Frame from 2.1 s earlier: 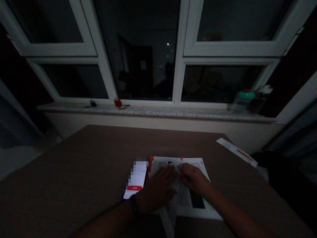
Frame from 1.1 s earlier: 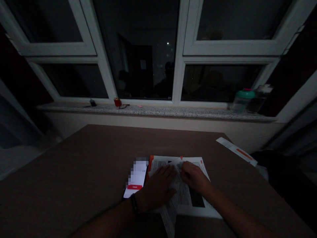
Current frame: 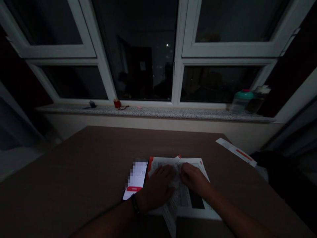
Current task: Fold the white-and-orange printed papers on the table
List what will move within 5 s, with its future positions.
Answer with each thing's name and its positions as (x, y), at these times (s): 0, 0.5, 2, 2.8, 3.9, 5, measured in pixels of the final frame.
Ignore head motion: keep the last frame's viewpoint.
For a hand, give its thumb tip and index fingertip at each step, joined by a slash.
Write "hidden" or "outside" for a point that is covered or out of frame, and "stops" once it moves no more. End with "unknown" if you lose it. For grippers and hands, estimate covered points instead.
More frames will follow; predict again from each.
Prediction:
white-and-orange printed sheet: (174, 184) (174, 185) (173, 181) (172, 179) (166, 172) (165, 169)
left hand: (173, 190)/(177, 173) (176, 192)/(177, 172) (173, 189)/(177, 172) (174, 197)/(179, 176) (173, 188)/(174, 169) (172, 183)/(172, 167)
right hand: (184, 175)/(183, 177) (182, 181)/(182, 184) (181, 179)/(184, 180) (181, 188)/(183, 187) (181, 191)/(182, 189) (181, 199)/(183, 196)

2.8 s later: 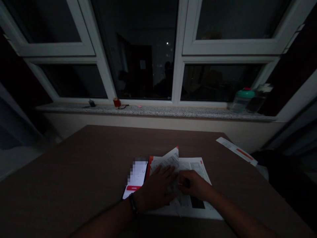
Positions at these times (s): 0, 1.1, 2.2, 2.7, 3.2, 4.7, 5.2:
white-and-orange printed sheet: (172, 178) (166, 171) (165, 168) (176, 181) (175, 181) (176, 178) (172, 173)
small pink paper cutter: (182, 184) hidden hidden (183, 172) (184, 173) (188, 168) (195, 162)
left hand: (175, 196)/(179, 175) (174, 187)/(175, 168) (172, 183)/(172, 166) (176, 192)/(180, 177) (166, 177)/(168, 165) (175, 188)/(177, 167) (168, 179)/(167, 167)
right hand: (181, 188)/(183, 186) (181, 190)/(182, 189) (182, 198)/(183, 195) (181, 172)/(184, 173) (183, 173)/(184, 174) (185, 171)/(187, 170) (194, 165)/(193, 162)

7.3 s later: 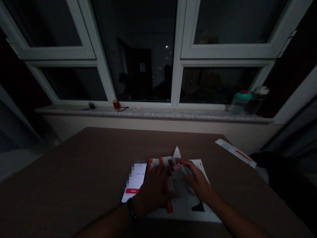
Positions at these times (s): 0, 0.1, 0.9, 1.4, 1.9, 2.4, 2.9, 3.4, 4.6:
small pink paper cutter: (177, 167) (175, 167) (177, 170) (174, 170) (174, 171) (174, 171) (174, 171) (174, 171) (189, 172)
left hand: (174, 195)/(174, 170) (171, 186)/(171, 163) (166, 180)/(170, 172) (169, 185)/(168, 165) (169, 184)/(169, 167) (172, 190)/(169, 168) (172, 190)/(169, 168) (173, 199)/(174, 170) (175, 201)/(176, 174)
right hand: (184, 175)/(179, 161) (182, 177)/(178, 161) (183, 180)/(177, 164) (180, 183)/(175, 166) (180, 186)/(175, 168) (181, 187)/(175, 170) (181, 186)/(175, 168) (181, 187)/(174, 169) (185, 174)/(188, 174)

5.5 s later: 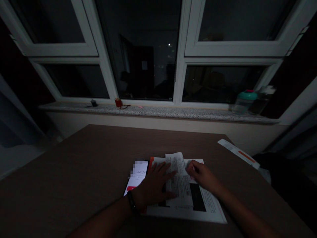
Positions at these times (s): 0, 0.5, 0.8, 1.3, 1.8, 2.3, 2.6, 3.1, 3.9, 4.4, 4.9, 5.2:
small pink paper cutter: (191, 172) (192, 170) (192, 170) (192, 171) (192, 171) (191, 171) (185, 174) (176, 178) (176, 179) (186, 171) (193, 171) (193, 173)
left hand: (175, 200)/(177, 173) (175, 194)/(177, 173) (176, 197)/(177, 173) (175, 198)/(175, 171) (175, 198)/(174, 168) (175, 197)/(174, 170) (174, 197)/(174, 171) (168, 182)/(166, 167) (164, 180)/(169, 170) (172, 191)/(176, 174) stops
right hand: (188, 168)/(191, 174) (188, 174)/(190, 174) (188, 174)/(191, 174) (188, 174)/(191, 173) (187, 174)/(190, 173) (188, 174)/(191, 172) (185, 176)/(182, 174) (181, 183)/(175, 175) (181, 184)/(175, 175) (184, 172)/(184, 170) (187, 173)/(190, 173) (188, 178)/(190, 174)

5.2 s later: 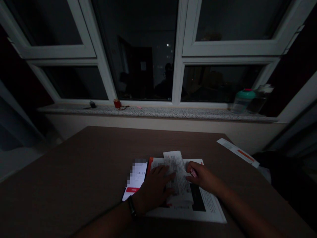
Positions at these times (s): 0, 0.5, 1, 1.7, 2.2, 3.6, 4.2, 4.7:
white-and-orange printed sheet: (178, 178) (178, 179) (178, 179) (178, 179) (176, 179) (172, 174) stops
small pink paper cutter: (193, 173) (194, 175) (193, 172) (193, 172) (191, 178) (183, 168) (184, 172) (184, 177)
left hand: (171, 191)/(176, 175) (174, 196)/(177, 174) (174, 196)/(176, 174) (174, 196)/(176, 175) (170, 192)/(174, 175) (172, 190)/(181, 178) stops
right hand: (188, 178)/(190, 174) (189, 180)/(190, 176) (188, 175)/(189, 173) (188, 176)/(189, 174) (187, 184)/(187, 178) (182, 175)/(181, 165) (182, 174)/(184, 173) (182, 179)/(186, 179)

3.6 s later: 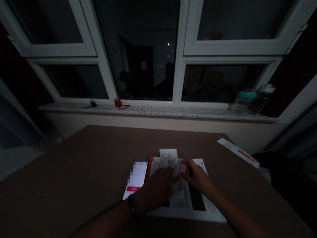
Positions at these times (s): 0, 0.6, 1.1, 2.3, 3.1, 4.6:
white-and-orange printed sheet: (172, 174) (172, 174) (172, 174) (173, 174) (172, 173) (167, 168)
small pink paper cutter: (183, 168) (184, 172) (184, 176) (184, 181) hidden (182, 177)
left hand: (172, 190)/(181, 178) (172, 189)/(182, 178) (172, 189)/(182, 179) (178, 205)/(181, 177) (176, 197)/(179, 175) (168, 185)/(175, 173)
right hand: (182, 174)/(182, 165) (182, 173)/(184, 173) (182, 179)/(186, 178) (183, 186)/(187, 183) (182, 186)/(186, 183) (181, 178)/(184, 178)

